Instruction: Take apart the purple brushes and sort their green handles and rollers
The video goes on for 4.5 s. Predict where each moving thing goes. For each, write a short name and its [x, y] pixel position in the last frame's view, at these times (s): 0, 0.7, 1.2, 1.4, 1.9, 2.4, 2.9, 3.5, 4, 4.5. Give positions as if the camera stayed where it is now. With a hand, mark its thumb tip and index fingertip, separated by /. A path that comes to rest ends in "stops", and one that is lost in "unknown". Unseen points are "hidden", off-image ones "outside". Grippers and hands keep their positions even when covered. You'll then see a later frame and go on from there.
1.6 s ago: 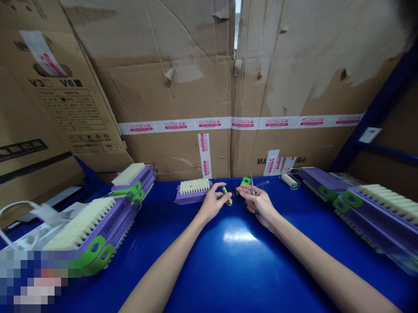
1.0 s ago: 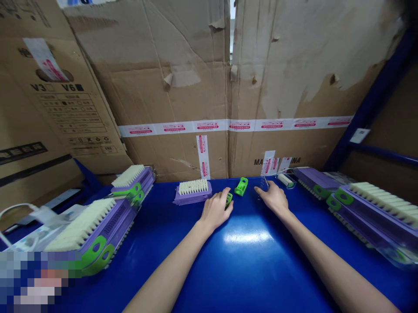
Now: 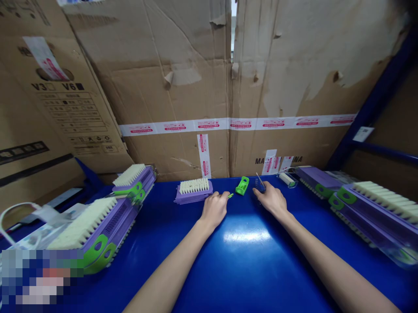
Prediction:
small screwdriver: [261, 183] [279, 182] [287, 181] [286, 181] [287, 179] [289, 179] stops
right hand: [255, 188]/[260, 186] [272, 186]/[277, 182] [281, 184]/[288, 182] [283, 182]/[289, 179] [284, 183]/[288, 177] [286, 182]/[293, 177] [290, 183]/[295, 184] [287, 184]/[291, 182] [289, 185]/[294, 184] [288, 180]/[294, 178]

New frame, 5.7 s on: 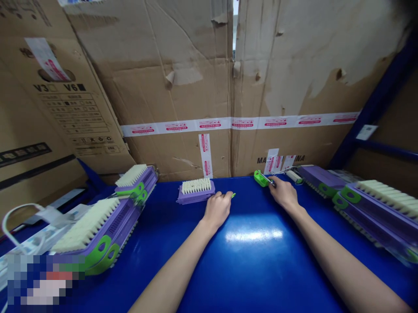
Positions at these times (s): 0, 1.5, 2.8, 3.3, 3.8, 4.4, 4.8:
small screwdriver: [270, 182] [281, 178] [285, 177] [284, 177] [283, 176] [238, 199] [243, 192]
thick green handle piece: [261, 178] [273, 176] [280, 175] stops
right hand: [270, 184]/[268, 179] [280, 181]/[282, 176] [283, 180]/[286, 175] [283, 180]/[286, 176] [281, 177]/[286, 169] [240, 201]/[232, 193] [239, 197]/[236, 191]

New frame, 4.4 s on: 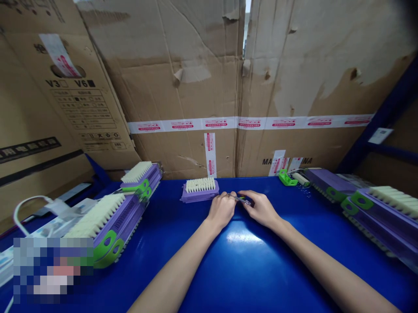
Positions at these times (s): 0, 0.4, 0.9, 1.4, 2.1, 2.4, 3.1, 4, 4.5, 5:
small screwdriver: [242, 200] [248, 193] [254, 189] [250, 191] [242, 200] [239, 203] [302, 171] [305, 175] [303, 172] [263, 186]
flat green handle piece: [238, 198] [238, 198] [242, 199] [239, 199] [235, 196] [234, 198] [295, 165] [299, 175] stops
left hand: [234, 199]/[234, 198] [239, 199]/[232, 195] [244, 203]/[235, 197] [235, 195]/[231, 199] [229, 187]/[229, 201] [229, 185]/[227, 200] [226, 184]/[226, 197] [228, 186]/[226, 199] [231, 189]/[228, 200] [218, 185]/[210, 178]
right hand: [244, 202]/[236, 194] [244, 198]/[240, 192] [247, 194]/[245, 189] [243, 201]/[241, 195] [238, 202]/[233, 198] [237, 204]/[231, 200] [296, 170]/[297, 167] [302, 177]/[304, 176] [301, 174]/[301, 172] [265, 189]/[265, 184]

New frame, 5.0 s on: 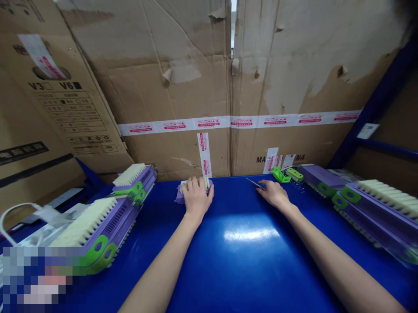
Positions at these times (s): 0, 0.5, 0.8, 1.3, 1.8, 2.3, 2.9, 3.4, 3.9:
small screwdriver: [257, 184] [254, 188] [253, 188] [252, 189] [249, 190] [256, 199] stops
purple brush without handle: [194, 189] [208, 189] [220, 188] [220, 187] [218, 187] [228, 185] [240, 179] [242, 181] [237, 192]
left hand: [212, 185]/[204, 178] [220, 195]/[218, 180] [219, 199]/[228, 184] [209, 200]/[211, 178] [207, 196]/[207, 177] [224, 193]/[223, 177] [240, 207]/[246, 190] [238, 199]/[227, 178] [237, 205]/[221, 174]
right hand: [259, 187]/[260, 182] [255, 191]/[255, 187] [255, 192]/[254, 188] [255, 191]/[254, 187] [250, 191]/[250, 186] [232, 192]/[235, 180] [249, 180]/[244, 179] [243, 190]/[253, 168] [238, 202]/[241, 176]

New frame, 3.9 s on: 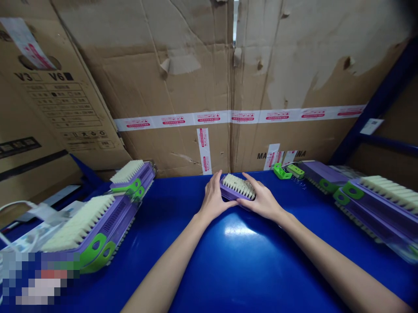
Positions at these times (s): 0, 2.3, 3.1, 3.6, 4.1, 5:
purple brush with green handle: [325, 177] [318, 169] [273, 181] stops
left hand: [238, 202]/[222, 170] [234, 201]/[228, 180] [231, 199]/[219, 175] [230, 199]/[217, 173] [217, 182]/[211, 172] [228, 192]/[231, 186]
right hand: [239, 199]/[242, 172] [307, 162]/[317, 160] [263, 176]/[268, 167] [249, 184]/[247, 175] [243, 189]/[237, 177] [242, 191]/[239, 175]

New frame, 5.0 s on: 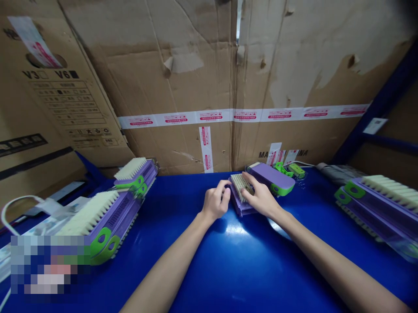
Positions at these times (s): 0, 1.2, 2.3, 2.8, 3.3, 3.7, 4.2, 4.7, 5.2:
purple brush without handle: [242, 193] [257, 175] hidden hidden [319, 173] stops
purple brush with green handle: [272, 179] [272, 179] [272, 179] [272, 179] [272, 179] [268, 178] [253, 174] [230, 178] [226, 181]
left hand: [229, 189]/[232, 184] [209, 175]/[211, 179] [212, 177]/[214, 180] [212, 177]/[214, 180] [213, 177]/[214, 180] [214, 178]/[215, 180] [228, 185]/[223, 180] [235, 191]/[221, 168] [227, 189]/[234, 178]
right hand: [244, 189]/[241, 173] [259, 175]/[262, 151] unknown

